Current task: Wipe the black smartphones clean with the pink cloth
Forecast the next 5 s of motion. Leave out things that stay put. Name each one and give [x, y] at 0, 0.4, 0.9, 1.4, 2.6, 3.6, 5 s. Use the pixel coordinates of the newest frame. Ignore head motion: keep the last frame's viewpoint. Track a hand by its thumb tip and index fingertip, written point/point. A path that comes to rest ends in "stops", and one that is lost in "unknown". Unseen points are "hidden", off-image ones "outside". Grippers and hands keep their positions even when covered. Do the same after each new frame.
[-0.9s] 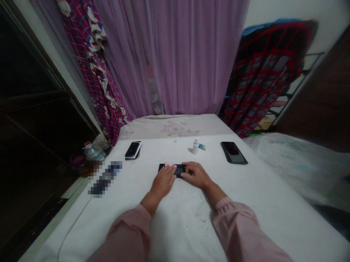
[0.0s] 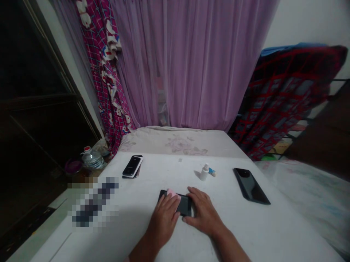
pink cloth: [172, 195] [171, 192] [173, 186] [180, 188] [177, 197] [165, 191] [162, 186]
black smartphone: [176, 203] [176, 201] [179, 193] [174, 190] stops
left hand: [177, 212]/[181, 198] [178, 208]/[180, 195] [179, 198]/[181, 187] [188, 200]/[191, 191] [180, 211]/[185, 203] [168, 204]/[173, 195] [171, 194]/[172, 183]
right hand: [184, 219]/[185, 195] [184, 216]/[185, 193] [184, 206]/[187, 188] [187, 203]/[186, 187] [183, 209]/[184, 187] [185, 207]/[186, 187] [186, 204]/[188, 183]

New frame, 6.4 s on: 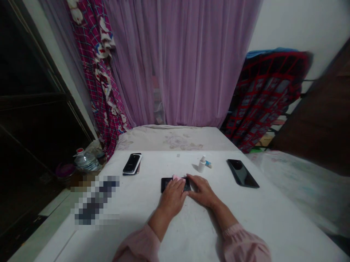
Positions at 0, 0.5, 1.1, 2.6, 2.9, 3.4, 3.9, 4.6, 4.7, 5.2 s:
pink cloth: [178, 180] [165, 180] [175, 179] [162, 187] [161, 182] [162, 177] [173, 176] [181, 183] [180, 185] [164, 184]
left hand: [186, 191]/[185, 181] [172, 189]/[174, 182] [184, 187]/[184, 180] [169, 200]/[171, 188] [169, 190]/[169, 181] [171, 185]/[170, 177] [184, 187]/[182, 178] [188, 198]/[190, 188] [186, 201]/[189, 190] [168, 195]/[172, 187]

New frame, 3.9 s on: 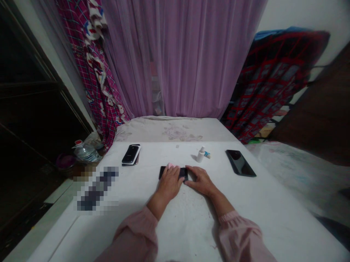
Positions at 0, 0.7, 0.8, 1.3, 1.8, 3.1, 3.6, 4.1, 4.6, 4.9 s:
pink cloth: [172, 167] [180, 173] [179, 175] [163, 174] [164, 167] [178, 173] [184, 171] [171, 177] [182, 173] [168, 177]
left hand: [183, 177]/[181, 168] [187, 187]/[189, 178] [185, 190]/[187, 180] [167, 184]/[171, 177] [173, 175]/[173, 168] [167, 183]/[163, 167] [168, 185]/[165, 170] [168, 187]/[166, 171] stops
right hand: [185, 182]/[185, 167] [185, 182]/[186, 166] [185, 182]/[186, 166] [186, 182]/[186, 166] [186, 182]/[185, 166] [176, 180]/[178, 166] [184, 174]/[181, 166] [171, 180]/[167, 172] [180, 176]/[178, 169] [167, 181]/[162, 175]

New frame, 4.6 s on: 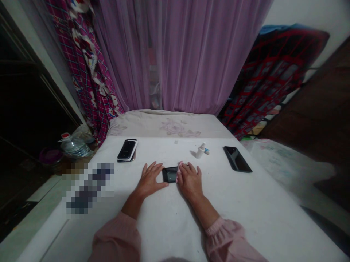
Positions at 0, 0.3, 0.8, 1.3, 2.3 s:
pink cloth: [181, 170] [168, 174] [168, 182] [181, 173] [182, 174]
right hand: [179, 173]/[177, 166] [166, 178]/[161, 171] [168, 182]/[163, 180] [182, 169]/[178, 167] [181, 178]/[182, 168]

